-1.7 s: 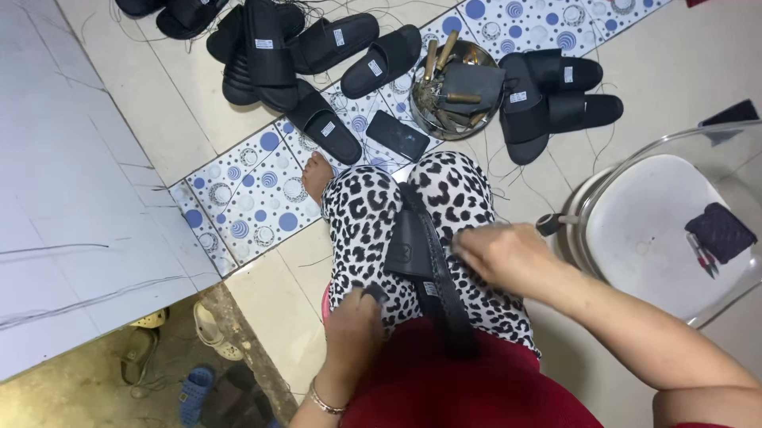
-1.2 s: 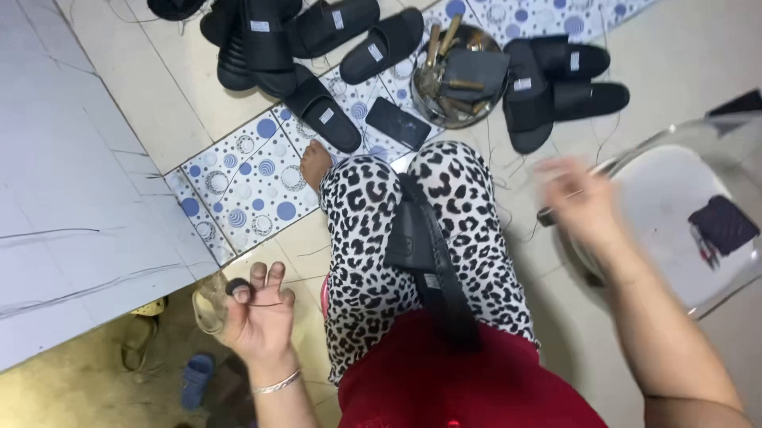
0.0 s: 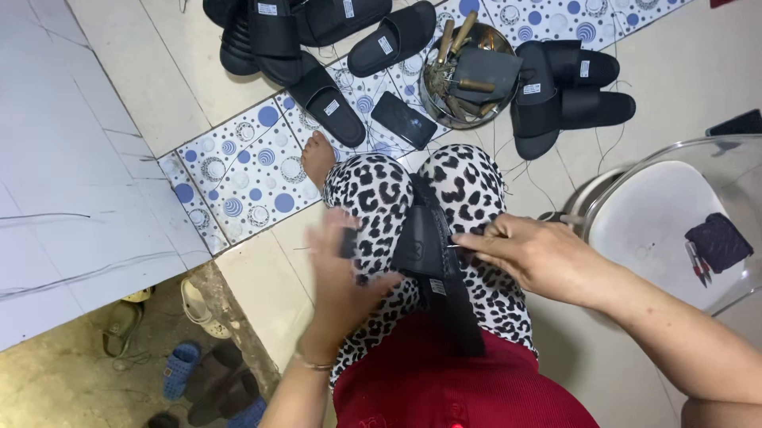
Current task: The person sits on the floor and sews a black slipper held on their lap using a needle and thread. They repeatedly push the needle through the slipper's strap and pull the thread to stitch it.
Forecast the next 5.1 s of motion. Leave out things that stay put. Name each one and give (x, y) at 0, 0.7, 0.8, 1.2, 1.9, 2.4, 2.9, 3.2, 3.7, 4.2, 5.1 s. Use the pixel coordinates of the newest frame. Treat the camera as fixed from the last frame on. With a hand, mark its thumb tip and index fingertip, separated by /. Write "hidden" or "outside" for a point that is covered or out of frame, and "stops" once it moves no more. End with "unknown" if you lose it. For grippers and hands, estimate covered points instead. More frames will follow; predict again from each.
sewing awl needle: (469, 244) (447, 239) (459, 239) (478, 238) (516, 237) (473, 250) (485, 248) (492, 246) (482, 248) (468, 253) (465, 239)
black sewing thread: hidden hidden hidden hidden (483, 245) (398, 275) (293, 292) (393, 278) (406, 282) hidden hidden
left hand: (404, 268)/(347, 211) (440, 288)/(406, 229) (405, 282)/(384, 268) (432, 301)/(430, 303) (417, 286)/(417, 289) (389, 291)/(399, 279) (275, 295)/(269, 278) (392, 295)/(374, 317) (408, 321)/(413, 276) (415, 320)/(398, 334) (447, 303)/(414, 215)
right hand: (486, 255)/(461, 237) (453, 248)/(442, 239) (452, 252)/(457, 238) (452, 253)/(455, 247) (519, 251)/(516, 232) (480, 244)/(472, 241) unknown

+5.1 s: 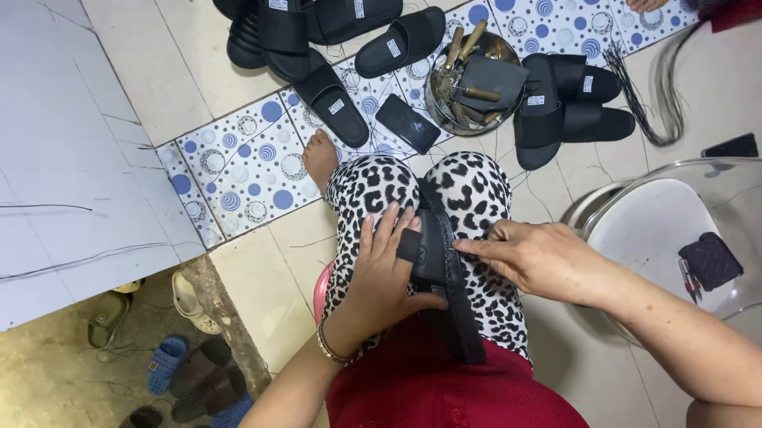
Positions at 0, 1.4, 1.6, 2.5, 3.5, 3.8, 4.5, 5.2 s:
sewing awl needle: (469, 245) (465, 237) (458, 233) (523, 254) (501, 253) (496, 253) (548, 201) (467, 235)
black sewing thread: hidden hidden hidden (483, 252) (306, 267) (301, 291) (301, 263) hidden
left hand: (447, 308)/(418, 218) (432, 284)/(430, 279) (436, 270)/(430, 265) (392, 293)/(367, 314) (249, 280)/(257, 290) (214, 289)/(231, 309) (278, 267)/(256, 261) (449, 299)/(421, 219)
right hand: (486, 254)/(461, 242) (468, 252)/(465, 248) (465, 250)/(463, 248) (513, 281)/(503, 249) (592, 197)/(592, 185) (472, 255)/(484, 264) (525, 209)/(521, 181) (488, 247)/(470, 243)

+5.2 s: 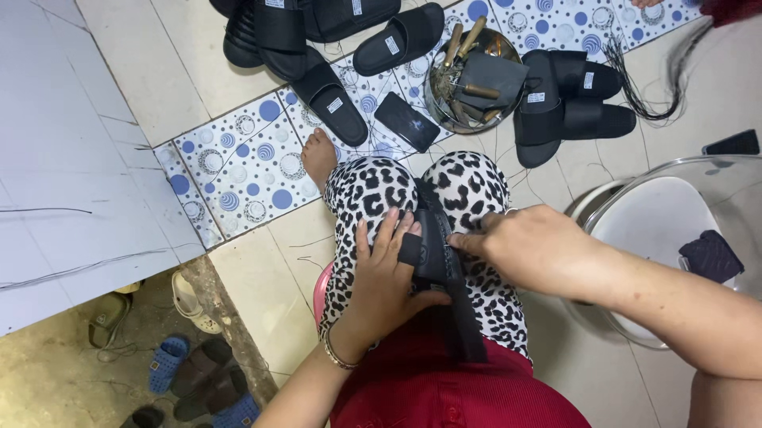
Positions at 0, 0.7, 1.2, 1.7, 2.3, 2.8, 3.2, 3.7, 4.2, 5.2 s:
sewing awl needle: (467, 238) hidden hidden (510, 285) (515, 259) (518, 242) (488, 245) (484, 247) (471, 242) hidden
left hand: (449, 301)/(420, 222) (397, 340)/(410, 319) (437, 278)/(429, 279) (415, 293)/(404, 306) (325, 290)/(323, 299) (407, 322)/(399, 331) (407, 298)/(372, 310) (405, 333)/(391, 343) (425, 297)/(388, 230) (457, 302)/(420, 222)
right hand: (488, 250)/(470, 246) (456, 260)/(455, 249) (463, 251)/(446, 241) (486, 309)/(491, 312) (530, 205)/(535, 193) (494, 243)/(486, 216) (458, 243)/(485, 256) (463, 237)/(482, 256) (482, 262)/(458, 234) (460, 262)/(449, 234)

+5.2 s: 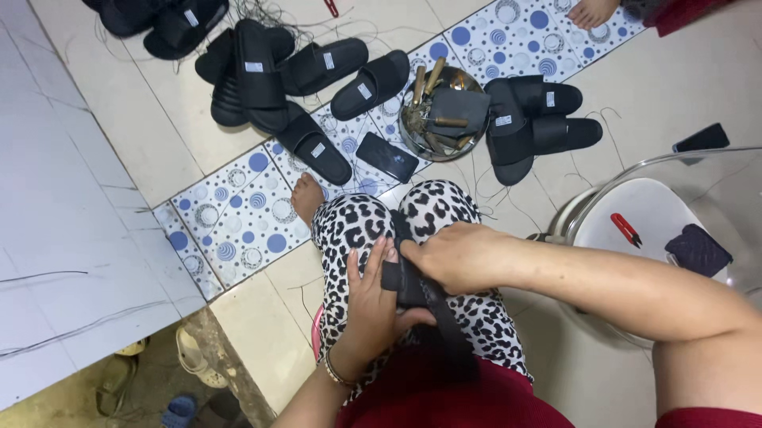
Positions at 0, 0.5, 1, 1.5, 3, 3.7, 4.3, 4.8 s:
black slipper: (417, 288) (424, 273) (429, 284) (416, 284) (424, 280) (425, 282) (426, 288) (412, 301)
left hand: (439, 321)/(393, 249) (374, 324)/(361, 322) (392, 336)/(382, 336) (392, 310)/(395, 307) (416, 290)/(407, 287) (420, 306)/(417, 306) (353, 301)/(343, 291) (379, 329)/(367, 320)
right hand: (434, 282)/(421, 257) (458, 263)/(435, 230) (454, 262)/(438, 246) (446, 259)/(414, 235) (454, 271)/(431, 239) (450, 267)/(429, 235) (447, 270)/(428, 237) (432, 290)/(423, 253)

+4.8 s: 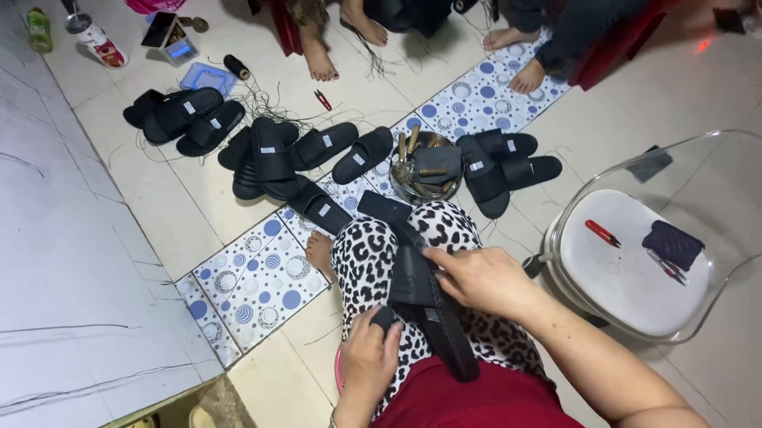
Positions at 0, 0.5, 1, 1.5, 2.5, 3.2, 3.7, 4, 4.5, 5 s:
sewing awl needle: hidden hidden hidden hidden (489, 249) hidden hidden hidden (467, 266) (472, 265)
black sewing thread: hidden hidden hidden hidden (459, 268) (402, 315) (323, 331) (332, 319) (332, 331) (320, 331)
left hand: (399, 325)/(388, 321) (422, 334)/(412, 344) (419, 330)/(417, 326) (421, 300)/(412, 298) (404, 316)/(407, 320) (392, 332)/(389, 343) (306, 350)/(305, 361) (306, 338)/(321, 346) (265, 349)/(292, 353) (289, 334)/(292, 338)
right hand: (438, 278)/(427, 250) (444, 270)/(432, 246) (436, 272)/(419, 252) (442, 270)/(430, 251) (471, 251)/(468, 262) (451, 250)/(451, 253) (552, 200)/(548, 197) (478, 233)/(468, 227) (450, 276)/(453, 281) (459, 273)/(461, 273)

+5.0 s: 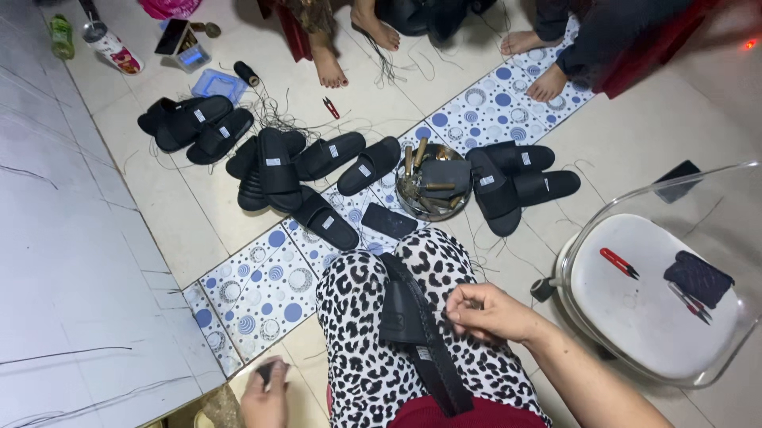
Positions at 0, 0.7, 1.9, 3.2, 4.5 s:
sewing awl needle: (464, 308) (468, 301) (448, 296) stops
left hand: (277, 363)/(281, 366) (424, 411)/(409, 415) (396, 405)/(377, 427) (352, 381)/(358, 399) (349, 379)/(359, 397)
right hand: (450, 315)/(452, 316) (446, 303)/(461, 311) (430, 295)/(452, 306) stops

